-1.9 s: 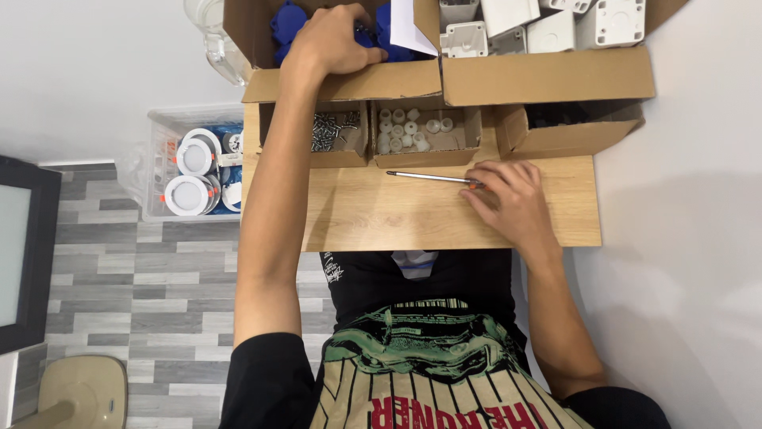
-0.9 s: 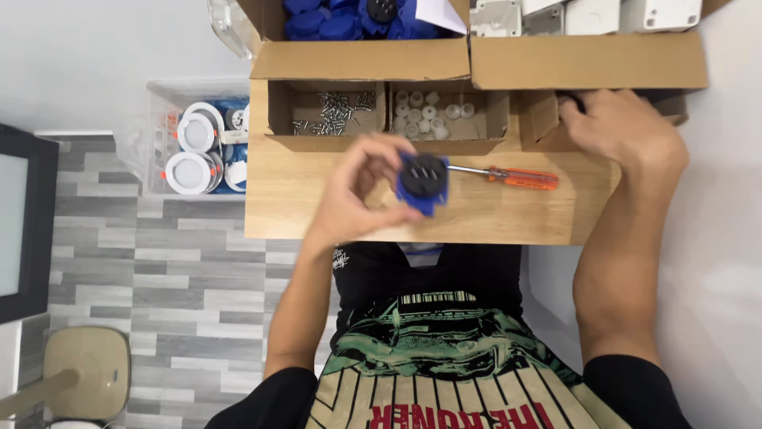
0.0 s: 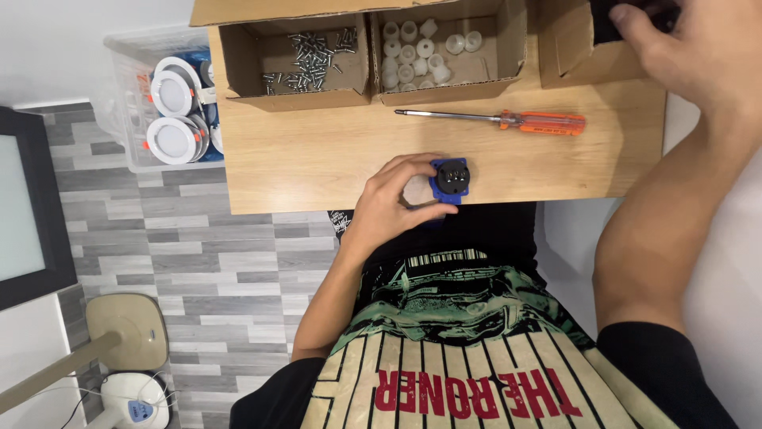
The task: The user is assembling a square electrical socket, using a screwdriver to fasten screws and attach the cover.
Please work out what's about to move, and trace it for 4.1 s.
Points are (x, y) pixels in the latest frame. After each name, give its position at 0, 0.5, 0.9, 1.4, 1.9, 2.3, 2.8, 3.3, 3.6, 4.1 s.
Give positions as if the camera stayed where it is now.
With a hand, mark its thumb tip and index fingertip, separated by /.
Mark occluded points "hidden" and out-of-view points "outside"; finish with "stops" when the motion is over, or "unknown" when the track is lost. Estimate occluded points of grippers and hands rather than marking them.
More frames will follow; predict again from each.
black rubber gasket: hidden hidden (486, 174) (461, 173) (452, 166) (452, 166) (449, 166) (450, 167) (453, 166) (451, 172)
left hand: (456, 214)/(438, 175) (451, 208)/(432, 163) (450, 204)/(434, 166) (444, 182)/(449, 183) (440, 173)/(451, 174) (440, 174)/(449, 173) (444, 181)/(447, 174) (447, 184)/(444, 170) (449, 185)/(447, 175) (440, 184)/(442, 182)

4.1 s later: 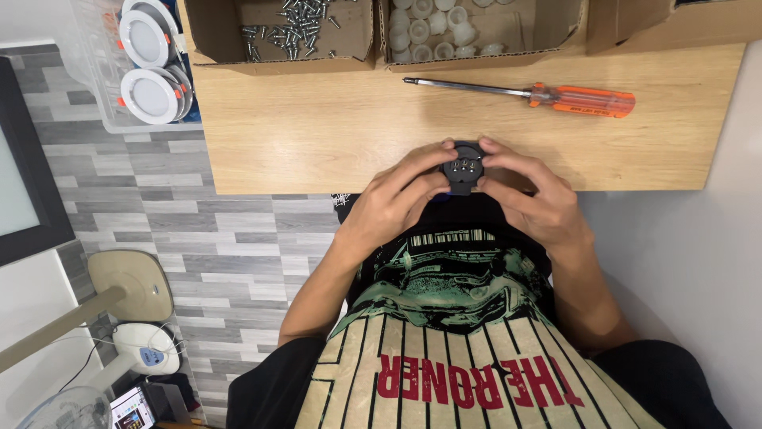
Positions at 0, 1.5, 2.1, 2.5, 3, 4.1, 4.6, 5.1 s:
blue socket with black back: (463, 167) (435, 170) (423, 167) (404, 167) (408, 188) (447, 184) stops
black rubber gasket: (463, 167) (435, 170) (428, 165) (406, 167) hidden hidden hidden hidden
left hand: (450, 182)/(452, 180) (449, 197)/(415, 152) (437, 198)/(397, 142) (415, 202)/(387, 144) (423, 227)/(392, 153) (460, 223)/(455, 166) (459, 207)/(451, 165) (458, 203)/(447, 165)
right hand: (479, 172)/(474, 182) (505, 163)/(509, 145) unknown

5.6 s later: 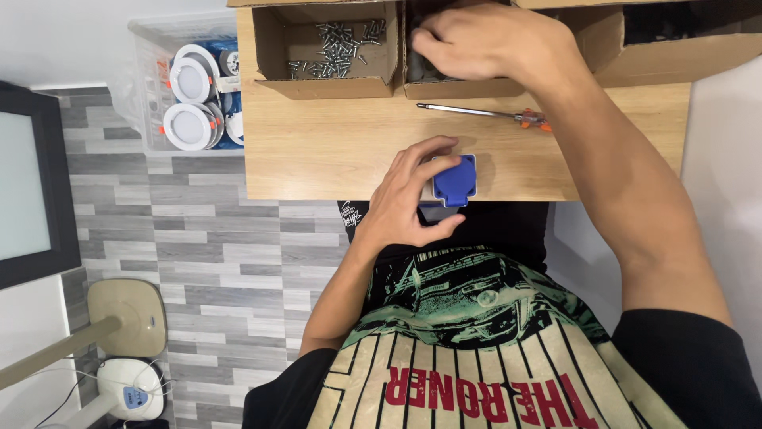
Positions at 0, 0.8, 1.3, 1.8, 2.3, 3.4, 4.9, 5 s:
orange-handled screwdriver: (514, 117) (514, 117) (514, 117) (514, 117) (514, 117) (514, 117) (461, 37) (436, 34)
blue socket with black back: (454, 180) (453, 175) (472, 137) (483, 132) (485, 133) (475, 152) (458, 160) (454, 158)
white square socket housing: (452, 180) (448, 179) (465, 150) (473, 147) (473, 150) (467, 160) (461, 168) (459, 167)
small white plastic cable plug: hidden (531, 154) (506, 161) (500, 161) (502, 154) (490, 165) hidden hidden
left hand: (464, 217)/(458, 159) (458, 201)/(465, 174) (486, 170)/(474, 130) (494, 171)/(481, 134) (493, 176)/(475, 138) (482, 182)/(472, 157) (479, 190)/(469, 154) (472, 188)/(469, 154)
right hand: (419, 33)/(455, 63) (514, 166)/(519, 143) (495, 166)/(510, 149) (496, 167)/(501, 155) (498, 159)/(501, 150) (487, 173)/(492, 161) (511, 38)/(544, 2) (466, 36)/(490, 9)

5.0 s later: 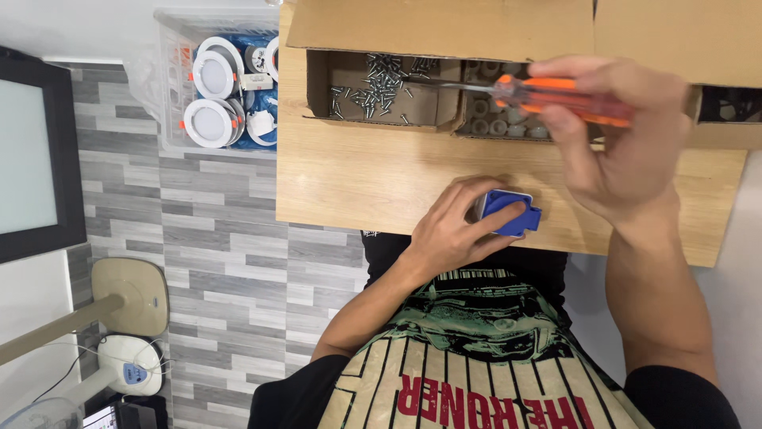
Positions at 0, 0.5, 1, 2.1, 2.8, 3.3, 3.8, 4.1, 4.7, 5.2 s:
orange-handled screwdriver: (512, 92) (492, 86) (539, 98) (639, 158) (649, 192) (655, 185) (664, 175) (631, 189) (622, 207) (622, 200)
blue socket with black back: (510, 214) (502, 208) (493, 201) (502, 214) (502, 214) (506, 211) (507, 207) stops
small metal screw: hidden hidden (398, 86) (447, 154) (463, 187) (495, 190) (535, 194) (546, 197) (545, 197) hidden
left hand: (518, 237)/(520, 204) (516, 230)/(517, 201) (509, 220)/(512, 194) (453, 184)/(444, 157) (464, 193)/(467, 188) (517, 238)/(499, 185) (525, 235)/(507, 189) stops
right hand: (551, 105)/(584, 83) (518, 92)/(527, 76) (599, 103)/(624, 78) outside/(714, 146) outside/(722, 170) unknown

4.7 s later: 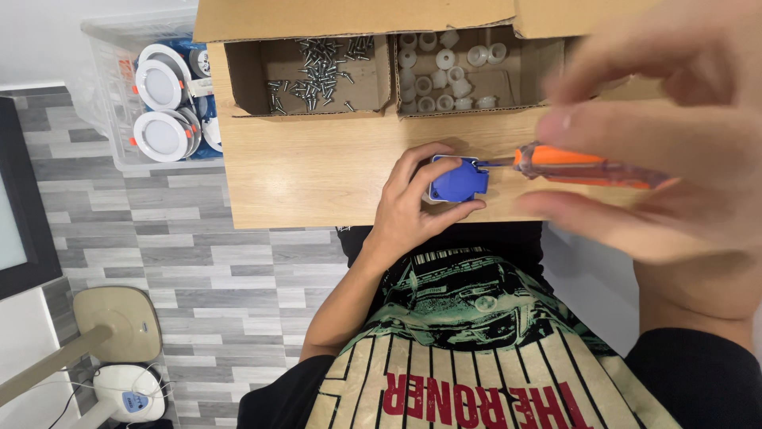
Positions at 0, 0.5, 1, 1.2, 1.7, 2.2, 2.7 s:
orange-handled screwdriver: (554, 163) (564, 157) (558, 163) (564, 182) (547, 172) (544, 171) (537, 174)
right hand: (524, 209)/(541, 121) (535, 203)/(559, 135) (571, 170)/(555, 134) (623, 177)/(551, 169) (487, 233)/(556, 120) (534, 216)/(540, 133) (534, 229)/(538, 149)

